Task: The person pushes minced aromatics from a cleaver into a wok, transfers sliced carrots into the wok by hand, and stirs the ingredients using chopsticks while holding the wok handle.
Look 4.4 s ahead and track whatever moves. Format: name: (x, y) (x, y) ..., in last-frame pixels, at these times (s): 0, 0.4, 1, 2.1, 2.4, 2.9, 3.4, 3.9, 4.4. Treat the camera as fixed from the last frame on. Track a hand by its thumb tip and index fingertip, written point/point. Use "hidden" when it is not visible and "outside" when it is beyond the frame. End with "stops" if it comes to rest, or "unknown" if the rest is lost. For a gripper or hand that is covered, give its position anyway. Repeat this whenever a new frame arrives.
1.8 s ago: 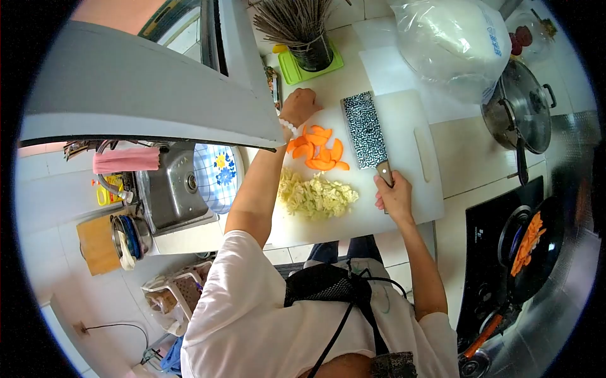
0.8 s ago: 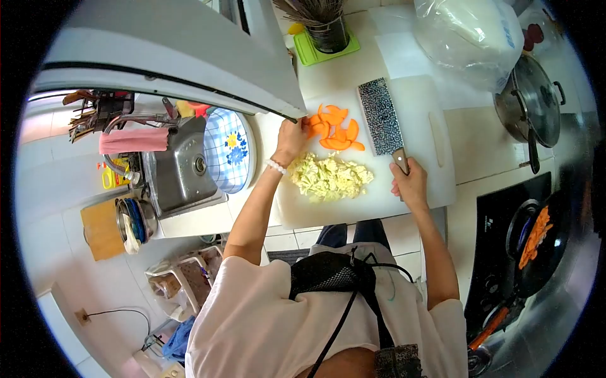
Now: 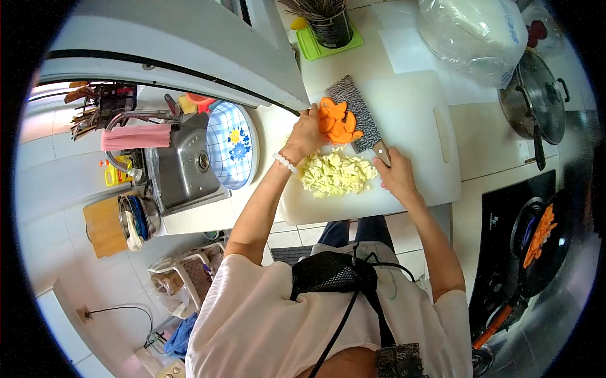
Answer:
cleaver with wooden handle: (361, 121) (351, 125) (387, 134) (558, 300) (560, 290) (565, 276) (413, 147) (402, 133) (403, 134)
sliced carrots: (338, 122) (335, 121) (376, 113) (569, 271) (551, 258) (539, 244) stops
left hand: (329, 141)/(314, 102) (334, 138)/(321, 105) (365, 126)/(366, 98) (561, 277)/(577, 256) (556, 260)/(569, 248) (537, 281)/(536, 274) (253, 241)/(246, 252) (205, 238)/(207, 250) (221, 256)/(221, 267)
right hand: (375, 159)/(382, 160) (369, 156)/(377, 159) (399, 174)/(406, 179) (539, 323)/(535, 325) (544, 308)/(544, 313) (543, 314)/(539, 313) (415, 201)/(420, 202) (406, 177)/(417, 174) unknown

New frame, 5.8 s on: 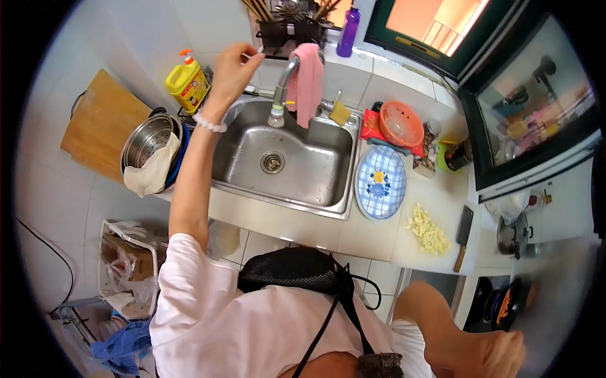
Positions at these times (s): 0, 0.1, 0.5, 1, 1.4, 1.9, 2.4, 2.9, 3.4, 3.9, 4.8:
pair of wooden chopsticks: hidden hidden hidden hidden hidden (253, 3) outside (362, 112) (462, 324) (466, 350) (512, 313)
left hand: (262, 56)/(255, 55) (261, 46)/(255, 47) (246, 7)/(245, 7) outside outside outside outside (286, 67)/(282, 59) (453, 286)/(454, 284) (462, 320)/(464, 318) (476, 259)/(477, 261)

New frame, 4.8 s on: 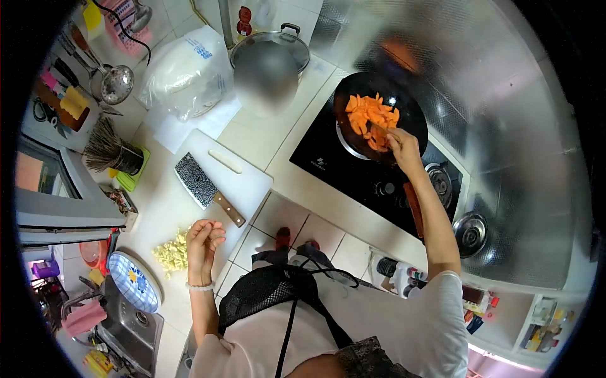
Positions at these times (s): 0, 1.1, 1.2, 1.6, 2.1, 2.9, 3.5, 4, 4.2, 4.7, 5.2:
sliced carrots: (371, 120) (368, 123) (369, 121) (377, 121) (371, 126) (370, 118) (376, 120) (375, 123) (374, 126) (377, 129) (378, 132)
pair of wooden chopsticks: (385, 131) (391, 137) (386, 128) (415, 112) (397, 144) (392, 128) (407, 113) (398, 104) (392, 117) (401, 122) (401, 125)
left hand: (208, 224)/(213, 223) (217, 252)/(221, 251) (220, 249)/(224, 248) (221, 252)/(225, 253) (219, 246)/(224, 246) (224, 242)/(229, 243) (223, 251)/(228, 252) (227, 247)/(232, 247) (223, 248)/(228, 249) (223, 238)/(229, 239) (227, 235)/(232, 237)
right hand: (389, 136)/(389, 129) (394, 136)/(388, 132) (392, 130)/(389, 126) (424, 115)/(424, 113) (411, 138)/(405, 140) (408, 127)/(401, 126) (419, 112)/(418, 113) (414, 101)/(409, 105) (408, 110)/(403, 114) (409, 111)/(405, 116) (409, 114)/(404, 120)

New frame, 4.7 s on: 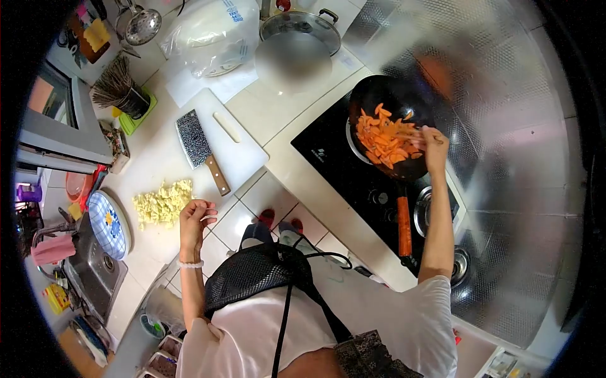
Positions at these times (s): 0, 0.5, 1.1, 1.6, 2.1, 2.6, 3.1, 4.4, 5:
pair of wooden chopsticks: (413, 134) (412, 138) (407, 144) (418, 143) (403, 134) (424, 136) (420, 139) (393, 132) (406, 127)
left hand: (203, 202)/(208, 205) (207, 200)/(212, 203) (209, 195)/(215, 196) (220, 190)/(225, 191) (217, 194)/(222, 195) (216, 198)/(220, 200) (218, 196)/(221, 198) (237, 198)/(241, 199) (234, 200)/(238, 200)
right hand: (425, 126)/(419, 129) (423, 129)/(416, 133) (415, 143)/(412, 144) (433, 145)/(427, 146) (422, 134)/(416, 131) (440, 134)/(434, 134) (435, 131)/(429, 135) (396, 134)/(395, 131) (410, 124)/(409, 123)

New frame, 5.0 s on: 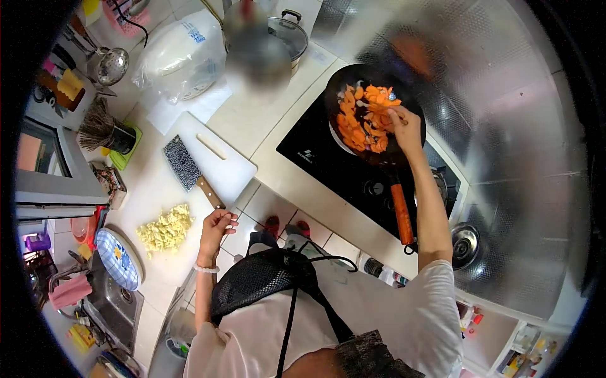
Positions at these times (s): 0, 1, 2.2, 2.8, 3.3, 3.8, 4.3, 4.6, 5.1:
pair of wooden chopsticks: (386, 112) (419, 116) (386, 114) (419, 124) (394, 144) (411, 134) (401, 145) (386, 109) (378, 125)
left hand: (228, 216)/(233, 216) (246, 190)/(237, 174) stops
right hand: (390, 109)/(389, 108) (432, 116)/(427, 116) (402, 111)/(397, 111) (436, 126)/(430, 126) (401, 142)/(394, 141) (423, 132)/(418, 131) (422, 133)/(416, 137) (395, 104)/(390, 109) (380, 127)/(378, 126)

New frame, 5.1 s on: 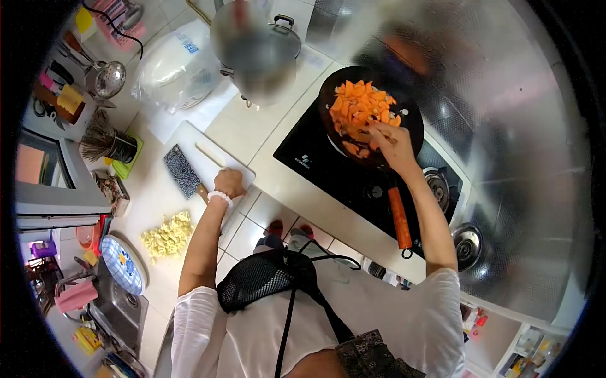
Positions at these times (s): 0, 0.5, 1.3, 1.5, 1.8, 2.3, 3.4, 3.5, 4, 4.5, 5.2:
sliced carrots: (363, 112) (362, 112) (362, 116) (361, 113) (370, 115) (365, 116) (368, 123) (362, 122) stops
pair of wooden chopsticks: (370, 129) (363, 126) (387, 129) (370, 133) (409, 117) (392, 119) (408, 113) (392, 122) (374, 108) (382, 120) (407, 123)
right hand: (373, 131)/(371, 129) (371, 133)/(370, 131) (403, 128)/(397, 129) (383, 131)/(377, 131) (423, 115)/(417, 116) (412, 105)/(406, 111) (420, 114)/(415, 115) (406, 115)/(400, 120) (399, 103)/(391, 107) (390, 116)/(384, 116) (425, 120)/(419, 122)

